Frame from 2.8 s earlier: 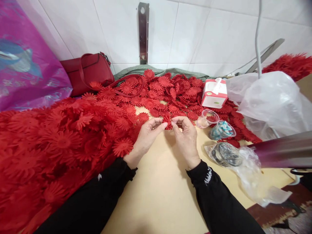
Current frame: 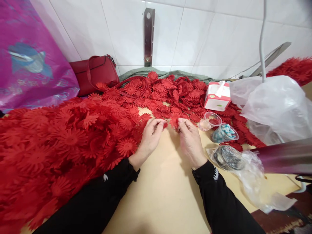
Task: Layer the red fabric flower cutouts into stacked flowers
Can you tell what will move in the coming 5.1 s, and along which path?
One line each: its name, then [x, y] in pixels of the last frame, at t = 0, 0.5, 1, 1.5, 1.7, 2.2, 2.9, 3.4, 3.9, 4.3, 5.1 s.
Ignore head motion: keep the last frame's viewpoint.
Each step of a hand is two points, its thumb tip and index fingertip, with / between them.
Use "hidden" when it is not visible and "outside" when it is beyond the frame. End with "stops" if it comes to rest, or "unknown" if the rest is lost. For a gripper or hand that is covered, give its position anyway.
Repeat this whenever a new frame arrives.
stack of red fabric flower cutouts: [164, 124] [166, 126] [167, 124] [167, 122] [167, 122] [166, 125] [167, 125] [164, 127] [157, 129] [165, 127] [162, 124]
right hand: [178, 119]/[176, 125] [167, 126]/[170, 125] [160, 135]/[153, 127] [169, 125]/[172, 120] [170, 125]/[170, 120] [171, 123]/[168, 125] [176, 121]/[171, 119] [180, 120]/[176, 122] [159, 135]/[152, 121] [172, 123]/[169, 122] [162, 131]/[160, 117]

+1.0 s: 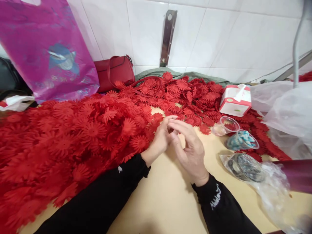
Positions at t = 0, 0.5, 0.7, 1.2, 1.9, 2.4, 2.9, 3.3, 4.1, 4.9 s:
stack of red fabric flower cutouts: [180, 125] [181, 123] [181, 123] [179, 126] [180, 126] [177, 128] [170, 129] [178, 128] [175, 124] [172, 125]
right hand: [175, 135]/[170, 126] [183, 126]/[185, 122] [184, 126]/[184, 121] [186, 124]/[182, 126] [190, 123]/[185, 121] [195, 122]/[190, 124] [174, 135]/[169, 121] [186, 124]/[183, 124] [176, 131]/[176, 117] [194, 123]/[199, 124]

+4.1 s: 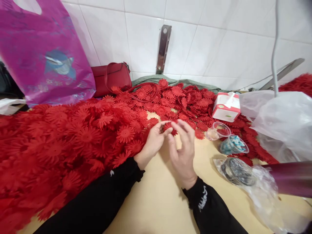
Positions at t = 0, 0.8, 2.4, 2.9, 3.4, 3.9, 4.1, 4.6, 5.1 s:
right hand: [170, 136]/[170, 122] [188, 127]/[193, 128] [168, 139]/[162, 127] [187, 126]/[186, 127] [166, 123]/[161, 116] [178, 127]/[176, 120] [180, 126]/[177, 120] [179, 127]/[175, 124] [177, 127]/[175, 127]

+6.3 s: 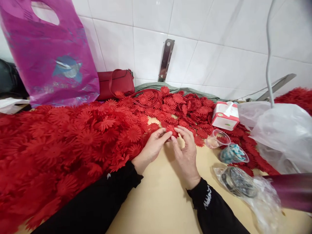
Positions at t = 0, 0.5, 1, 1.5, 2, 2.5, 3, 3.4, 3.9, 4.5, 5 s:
right hand: [175, 137]/[175, 129] [191, 131]/[187, 133] [167, 145]/[162, 132] [179, 133]/[177, 131] [186, 131]/[191, 124] [174, 137]/[180, 125] [181, 133]/[183, 126] [177, 135]/[181, 127] [178, 134]/[178, 136] [178, 135]/[178, 133] [193, 129]/[193, 128]

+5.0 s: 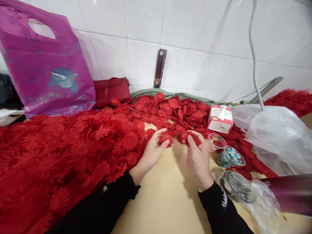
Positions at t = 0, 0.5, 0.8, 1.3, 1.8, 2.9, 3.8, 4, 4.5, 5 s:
stack of red fabric flower cutouts: [166, 138] [167, 142] [167, 144] [172, 143] [179, 144] [169, 147] [163, 146] [165, 148] [169, 148] [164, 146]
red fabric flower cutout: [188, 138] [155, 157] [136, 168] [129, 164] [127, 149] hidden hidden hidden hidden hidden
right hand: [188, 134]/[188, 133] [159, 131]/[154, 127] [167, 147]/[168, 140] [174, 141]/[176, 140] [182, 140]/[183, 137] [170, 146]/[175, 142] [178, 141]/[177, 145] [179, 141]/[182, 140] [170, 150]/[167, 138] [168, 148]/[166, 143]

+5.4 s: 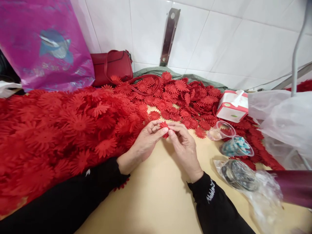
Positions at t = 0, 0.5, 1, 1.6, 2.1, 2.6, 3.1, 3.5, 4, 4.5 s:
left hand: [169, 129]/[164, 124] [169, 129]/[164, 124] [171, 134]/[166, 125] [169, 130]/[164, 124] [171, 130]/[169, 131] [167, 126]/[162, 130] unknown
right hand: [170, 132]/[166, 130] [183, 125]/[182, 129] [168, 134]/[169, 120] [171, 130]/[170, 130] [172, 131]/[171, 132] [184, 125]/[184, 128] [157, 142]/[154, 124] [170, 130]/[169, 131] [172, 130]/[172, 134] [189, 122]/[191, 126]

